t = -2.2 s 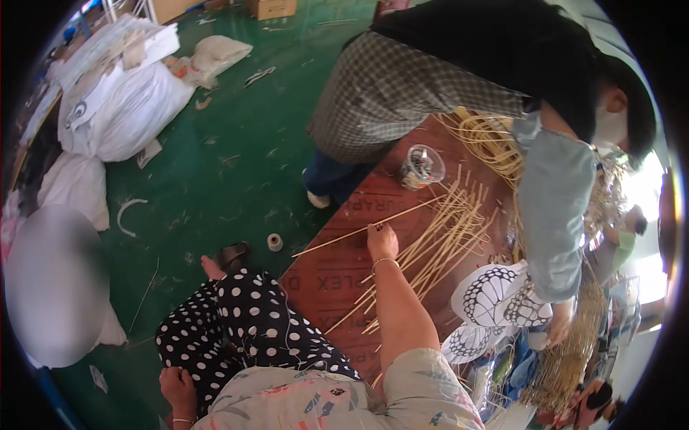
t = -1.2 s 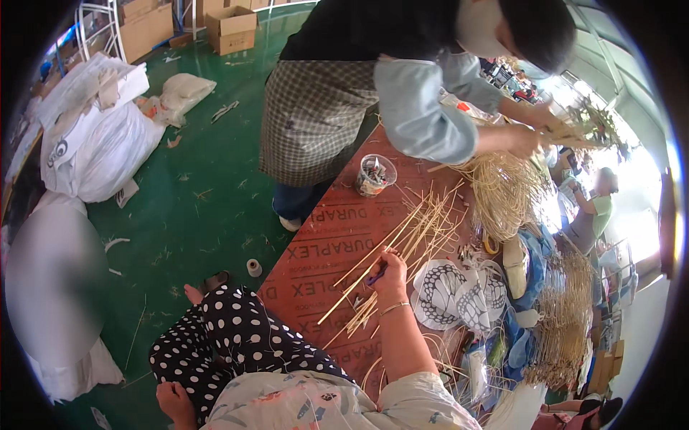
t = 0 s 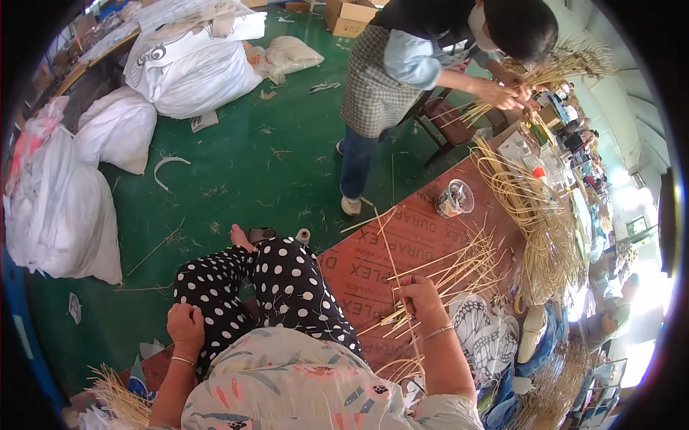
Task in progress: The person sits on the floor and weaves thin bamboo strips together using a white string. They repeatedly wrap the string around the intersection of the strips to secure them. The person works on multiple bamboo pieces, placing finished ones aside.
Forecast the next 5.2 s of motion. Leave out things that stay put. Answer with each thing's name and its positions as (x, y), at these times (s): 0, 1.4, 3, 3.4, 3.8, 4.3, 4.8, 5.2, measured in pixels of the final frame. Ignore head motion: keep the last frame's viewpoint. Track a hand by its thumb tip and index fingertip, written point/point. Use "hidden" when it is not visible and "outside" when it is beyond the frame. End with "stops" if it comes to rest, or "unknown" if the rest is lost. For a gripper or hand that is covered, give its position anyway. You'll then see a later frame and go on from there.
bendable bamboo frame strip: (399, 286) (21, 243) (322, 368) (304, 383) (308, 388) (259, 366) (133, 272) (284, 407)
white string: hidden hidden (329, 385) (323, 392) (326, 399) (289, 386) (325, 385) (359, 381)
small dark thread snips: (401, 303) hidden hidden hidden (335, 360) hidden hidden hidden
right hand: (400, 292)/(397, 288) outside (311, 390)/(303, 386) (341, 420)/(327, 402) (295, 388)/(297, 379) outside outside outside

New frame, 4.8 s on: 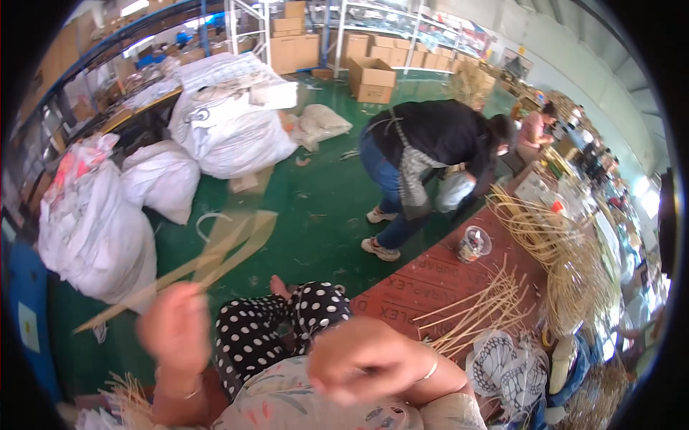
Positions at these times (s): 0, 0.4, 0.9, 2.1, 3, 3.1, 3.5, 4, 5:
bendable bamboo frame strip: (199, 282) (307, 357) (295, 316) (303, 310) (304, 363) (297, 319) (284, 313) (292, 316) (297, 319)
white string: (316, 387) (340, 386) (305, 374) (314, 377) (309, 396) (307, 382) (298, 378) (305, 377) (341, 366)
small dark thread snips: hidden hidden hidden hidden hidden hidden hidden (327, 324) (387, 289)
left hand: (186, 303)/(185, 291) (283, 363)/(284, 354) (285, 328)/(283, 321) (289, 319)/(289, 315) (287, 365)/(287, 358) (285, 334)/(285, 330) (271, 324)/(275, 319) (280, 327)/(287, 321) (283, 331)/(285, 322)
right hand: (353, 415)/(349, 404) (382, 428)/outside (292, 320)/(290, 317) (298, 314)/(298, 314) (300, 367)/(293, 365) (291, 333)/(291, 328) (303, 379)/(295, 373) (314, 340)/(318, 319) (353, 295)/(362, 285)

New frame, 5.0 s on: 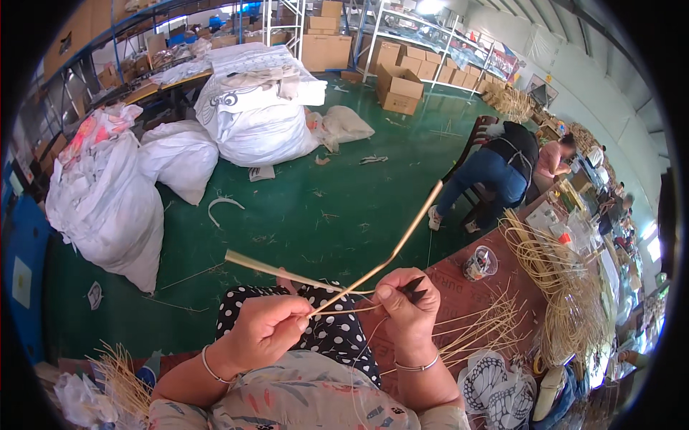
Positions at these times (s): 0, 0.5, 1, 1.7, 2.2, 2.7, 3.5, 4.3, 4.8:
bendable bamboo frame strip: (321, 309) (346, 316) (344, 381) (330, 326) (332, 328) (340, 352) (309, 323) (341, 364) (328, 297)
white string: (357, 360) (351, 391) (367, 406) (324, 385) (333, 386) (335, 395) (320, 387) (359, 396) (336, 363)
small dark thread snips: (412, 290) (408, 296) hidden hidden hidden (379, 320) hidden hidden hidden
left hand: (304, 318)/(308, 310) (333, 332)/(333, 325) (330, 387)/(337, 379) (318, 334)/(320, 322) (316, 335)/(321, 326) (327, 358)/(332, 356) (292, 328)/(292, 322) (321, 359)/(329, 350) (314, 304)/(317, 297)
right hand: (380, 291)/(388, 283) (394, 302)/(385, 297) (384, 391)/(378, 386) (398, 271)/(398, 267) (326, 359)/(330, 348) (371, 337)/(362, 308) (396, 286)/(393, 285) (366, 404)/(364, 388) (323, 308)/(325, 302)

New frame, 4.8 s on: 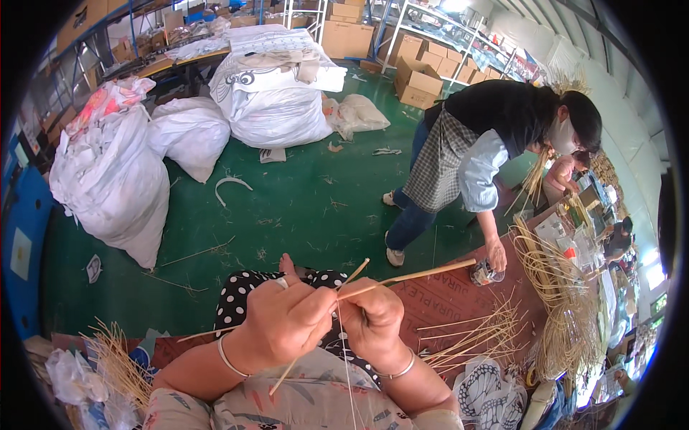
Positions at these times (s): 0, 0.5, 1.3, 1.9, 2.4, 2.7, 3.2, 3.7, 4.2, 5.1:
bendable bamboo frame strip: (342, 296) (352, 358) (341, 298) (350, 314) (344, 313) (343, 314) (125, 278) hidden hidden hidden
white string: (347, 365) (346, 367) (346, 369) (346, 380) (341, 412) (341, 412) hidden hidden hidden hidden
left hand: (327, 302)/(333, 295) (329, 356)/(334, 348) (329, 307)/(335, 299) (336, 324)/(344, 312) (333, 324)/(340, 312) (334, 325)/(341, 316) (123, 266)/(125, 261) (93, 372)/(98, 376) (158, 314)/(154, 311) (260, 312)/(259, 302)
right hand: (336, 306)/(339, 300) outside (337, 320)/(344, 316) (365, 324)/(373, 305) (375, 320)/(378, 299) (368, 323)/(368, 305) (388, 306)/(395, 285) (418, 312)/(420, 313) (466, 349)/(467, 353) (456, 337)/(454, 343)

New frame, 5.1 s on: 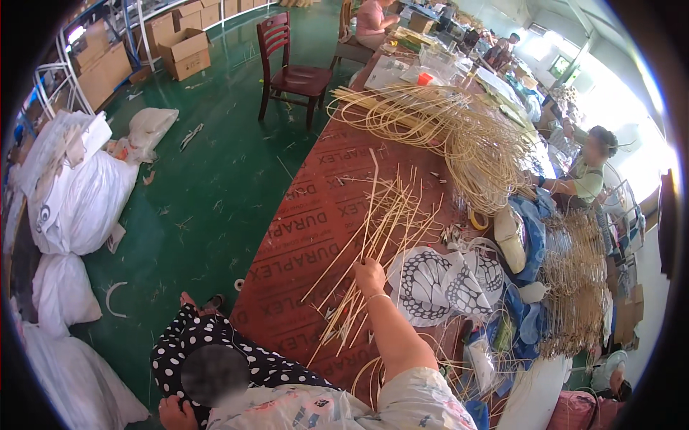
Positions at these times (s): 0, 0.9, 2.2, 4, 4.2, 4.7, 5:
bendable bamboo frame strip: (363, 253) (134, 405) hidden hidden hidden outside outside
white string: hidden hidden hidden (551, 359) (580, 315) hidden hidden
small dark thread snips: hidden outside hidden (575, 155) (624, 109) hidden hidden
left hand: (185, 406)/(176, 401) (164, 422)/(150, 410) unknown
right hand: (357, 263)/(362, 268) outside outside (596, 113)/(586, 115) unknown

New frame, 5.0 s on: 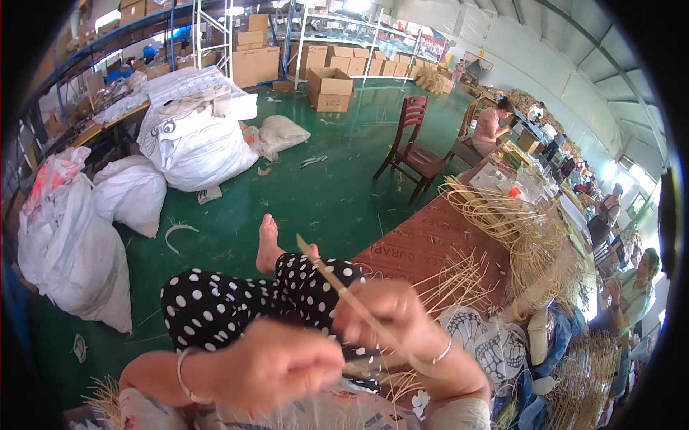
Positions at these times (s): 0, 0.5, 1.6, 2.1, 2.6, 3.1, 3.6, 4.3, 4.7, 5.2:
bendable bamboo frame strip: (355, 368) hidden (342, 320) (344, 325) (344, 341) (343, 336) (348, 349) (359, 376) (338, 330) (319, 292)
white string: hidden hidden (340, 374) (344, 373) (334, 383) (339, 384) (355, 393) (387, 408) (328, 378) (310, 377)
left hand: (333, 373)/(336, 367) outside (332, 326)/(334, 322) (320, 338)/(328, 323) (329, 345)/(331, 343) (326, 343)/(330, 336) (139, 300)/(141, 292) (328, 378)/(342, 367) (315, 345)/(323, 329) (300, 304)/(305, 295)
right hand: (352, 335)/(349, 327) outside (335, 335)/(327, 333) (333, 352)/(336, 340) (343, 333)/(334, 311) (334, 344)/(331, 339) outside outside (320, 331)/(321, 326) (320, 326)/(326, 319)

